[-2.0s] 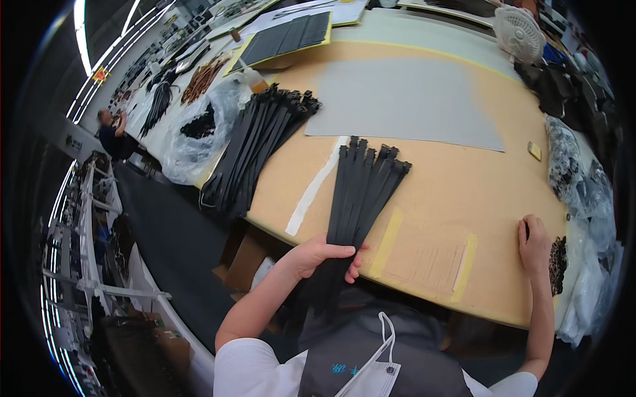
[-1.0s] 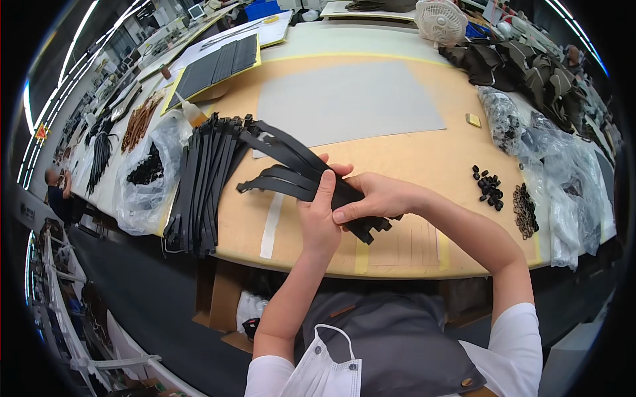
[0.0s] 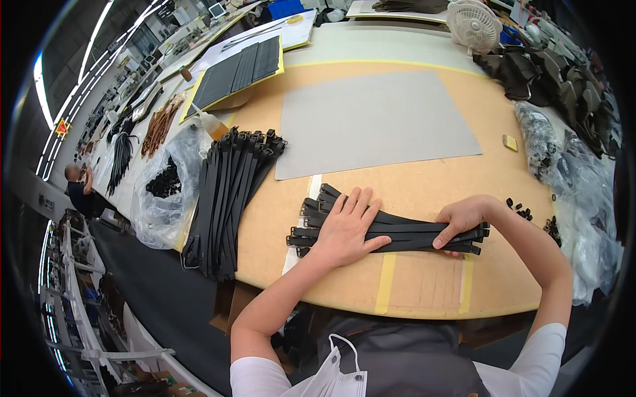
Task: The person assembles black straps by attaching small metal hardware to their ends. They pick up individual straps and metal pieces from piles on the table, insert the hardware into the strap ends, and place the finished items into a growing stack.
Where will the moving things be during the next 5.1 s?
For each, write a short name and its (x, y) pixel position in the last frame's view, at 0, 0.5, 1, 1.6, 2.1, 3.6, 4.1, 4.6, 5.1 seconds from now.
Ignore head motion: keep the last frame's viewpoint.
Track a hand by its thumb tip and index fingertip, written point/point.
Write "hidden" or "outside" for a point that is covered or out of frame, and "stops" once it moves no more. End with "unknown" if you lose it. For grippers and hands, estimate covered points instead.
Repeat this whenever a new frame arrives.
bundle of black buckled straps: (388, 231) (387, 230) (385, 228) (388, 229) (388, 229) (387, 239) (388, 240) (371, 266) (255, 206)
grey rectangular sheet: (374, 119) (374, 119) (374, 119) (369, 120) (390, 121) (395, 110) stops
right hand: (435, 248)/(442, 248) (436, 250)/(443, 248) (442, 208)/(453, 208) (460, 142)/(470, 143) (487, 145)/(486, 146) (428, 265)/(435, 246) (431, 266)/(433, 252) (393, 305)/(388, 299) (232, 224)/(234, 222)

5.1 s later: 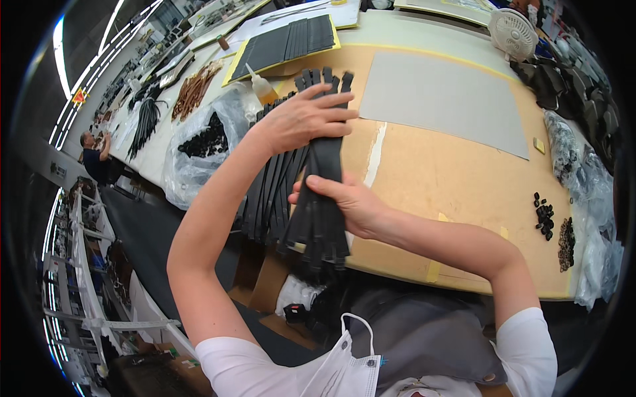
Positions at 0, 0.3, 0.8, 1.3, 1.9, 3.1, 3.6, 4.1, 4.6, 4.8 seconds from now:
bundle of black buckled straps: (323, 167) (290, 169) (296, 169) (290, 159) stops
grey rectangular sheet: (447, 96) (447, 96) (447, 96) (435, 81) (431, 62) (426, 65) (427, 56) stops
yellow-edged board of black straps: (285, 46) (285, 46) (285, 46) (285, 46) (285, 46) (326, 32) (411, 55) (472, 156) (456, 175) (450, 164)
left hand: (321, 131)/(347, 131) (303, 159)/(321, 151) (319, 178)/(327, 157) (328, 175)/(332, 153) (346, 52)/(344, 57) (352, 50)/(350, 45) (389, 107)/(391, 86) (386, 218)/(401, 194) (353, 222)/(364, 203) (345, 207)/(352, 189)
right hand: (310, 179)/(306, 178) (279, 180)/(278, 179) (394, 183)/(390, 175) (474, 123)/(468, 117) (464, 92)/(458, 89) (464, 90)/(461, 87) (514, 95)/(499, 94) (545, 204)/(535, 189) (512, 235)/(505, 220) (502, 228)/(495, 214)

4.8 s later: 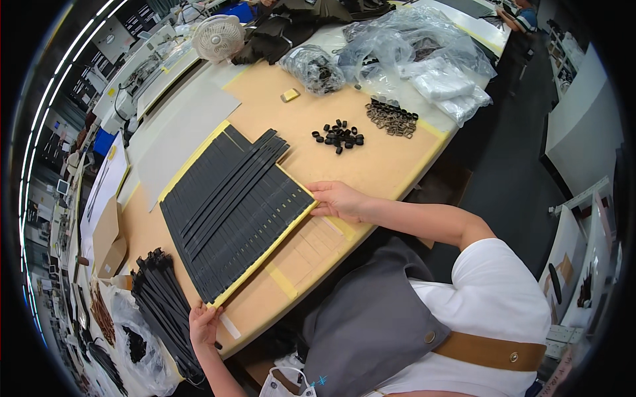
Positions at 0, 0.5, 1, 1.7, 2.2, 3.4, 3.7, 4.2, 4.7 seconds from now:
bunch of black keeper loops: (339, 136) (339, 136) (339, 136) (329, 140) (326, 146) (347, 147) (347, 142) (335, 153) (349, 150)
left hand: (214, 309)/(208, 293) (202, 318)/(196, 308) (207, 317)/(196, 310) (202, 309)/(175, 304) (234, 296)/(219, 283) (257, 283)/(254, 269) stops
right hand: (310, 195)/(299, 191) (315, 204)/(305, 201) (313, 204)/(303, 199) (317, 157)/(311, 134) (313, 149)/(317, 145) (366, 127)/(368, 124) (346, 143)/(352, 131) (326, 158)/(327, 151) (344, 148)/(348, 144)

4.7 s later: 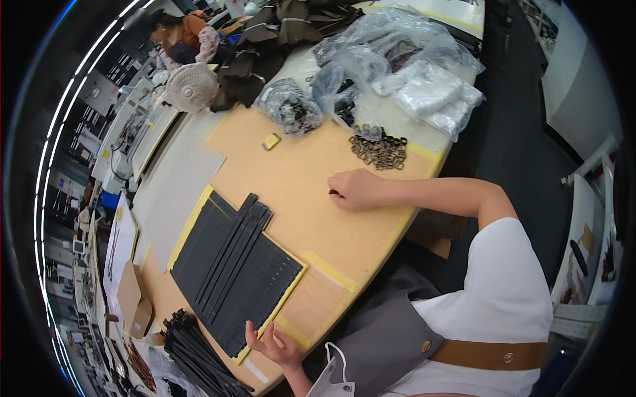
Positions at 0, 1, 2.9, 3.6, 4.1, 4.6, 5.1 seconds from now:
bunch of black keeper loops: (340, 192) (350, 88) hidden hidden hidden hidden hidden
pile of metal buckles: (379, 151) (379, 151) (379, 151) (365, 162) (336, 193) (358, 190) (343, 188)
left hand: (274, 335)/(271, 324) (275, 335)/(271, 325) (277, 332)/(274, 323) (278, 331)/(274, 322) (283, 330)/(276, 320) (226, 373)/(220, 368) (182, 376)/(177, 378)
right hand: (334, 193)/(338, 187) (346, 89)/(350, 89) (382, 292)/(364, 306) (351, 168)/(337, 151) (310, 196)/(292, 185) (325, 182)/(326, 179) (324, 246)/(328, 245)

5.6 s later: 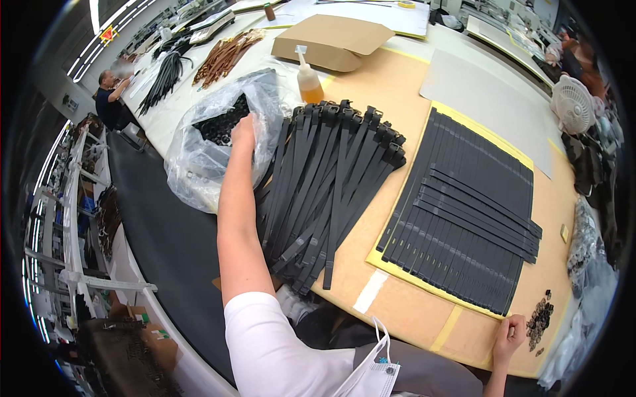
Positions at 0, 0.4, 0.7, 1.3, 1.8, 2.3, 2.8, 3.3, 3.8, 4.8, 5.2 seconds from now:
handful of black keeper loops: (241, 126) (229, 121) (320, 138) (545, 298) (535, 302) (545, 308) stops
single black strap: (473, 230) (473, 230) (473, 230) (473, 230) (473, 230) (473, 230) (473, 225) (482, 233) (481, 267) (438, 299) (455, 295)
left hand: (258, 117)/(252, 122) (224, 105)/(230, 109) (330, 104)/(329, 117) (546, 298)/(543, 291) (543, 293)/(549, 277) (549, 299)/(550, 283) (509, 252)/(516, 246) (418, 284)/(439, 258) (460, 265)/(491, 251) (475, 330)/(486, 321) (490, 323)/(500, 310)
right hand: (507, 322)/(508, 327) (506, 324)/(507, 328) (505, 330)/(511, 329) (527, 337)/(553, 332) (523, 329)/(554, 307) (536, 309)/(555, 290) (526, 254)/(528, 250) (532, 268)/(535, 266) (515, 309)/(517, 305) (522, 321)/(524, 319) (520, 322)/(516, 315)

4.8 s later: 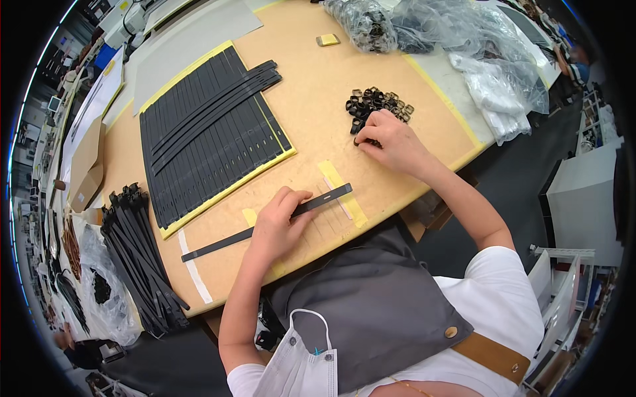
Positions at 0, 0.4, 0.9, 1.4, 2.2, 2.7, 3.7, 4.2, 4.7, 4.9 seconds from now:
single black strap: (268, 226) (260, 214) (259, 215) (259, 218) (257, 222) (254, 228) (251, 236) (251, 226) (248, 232) (248, 235)
single black keeper loop: (358, 142) (336, 167) (321, 177) (313, 186) (300, 200) (306, 211) (304, 216) (303, 203) (304, 210) (302, 212)
single metal buckle: hidden hidden (375, 148) (376, 148) (359, 180) (333, 201) (309, 212) (305, 198) (309, 203) (311, 200)
left hand: (312, 215)/(308, 199) (306, 198)/(299, 180) (304, 196)/(300, 182) (307, 199)/(301, 183) (310, 203)/(307, 190) (313, 215)/(310, 205) (317, 220)/(311, 209) (310, 210)/(300, 201) (312, 215)/(306, 204) (313, 215)/(307, 201)
right hand: (365, 145)/(365, 142) (341, 158)/(332, 158) (323, 172)/(319, 173) (379, 147)/(379, 147) (364, 180)/(365, 177) (339, 203)/(341, 200) (318, 214)/(326, 202) (326, 175)/(320, 181) (309, 206)/(309, 202) (305, 213)/(310, 211)

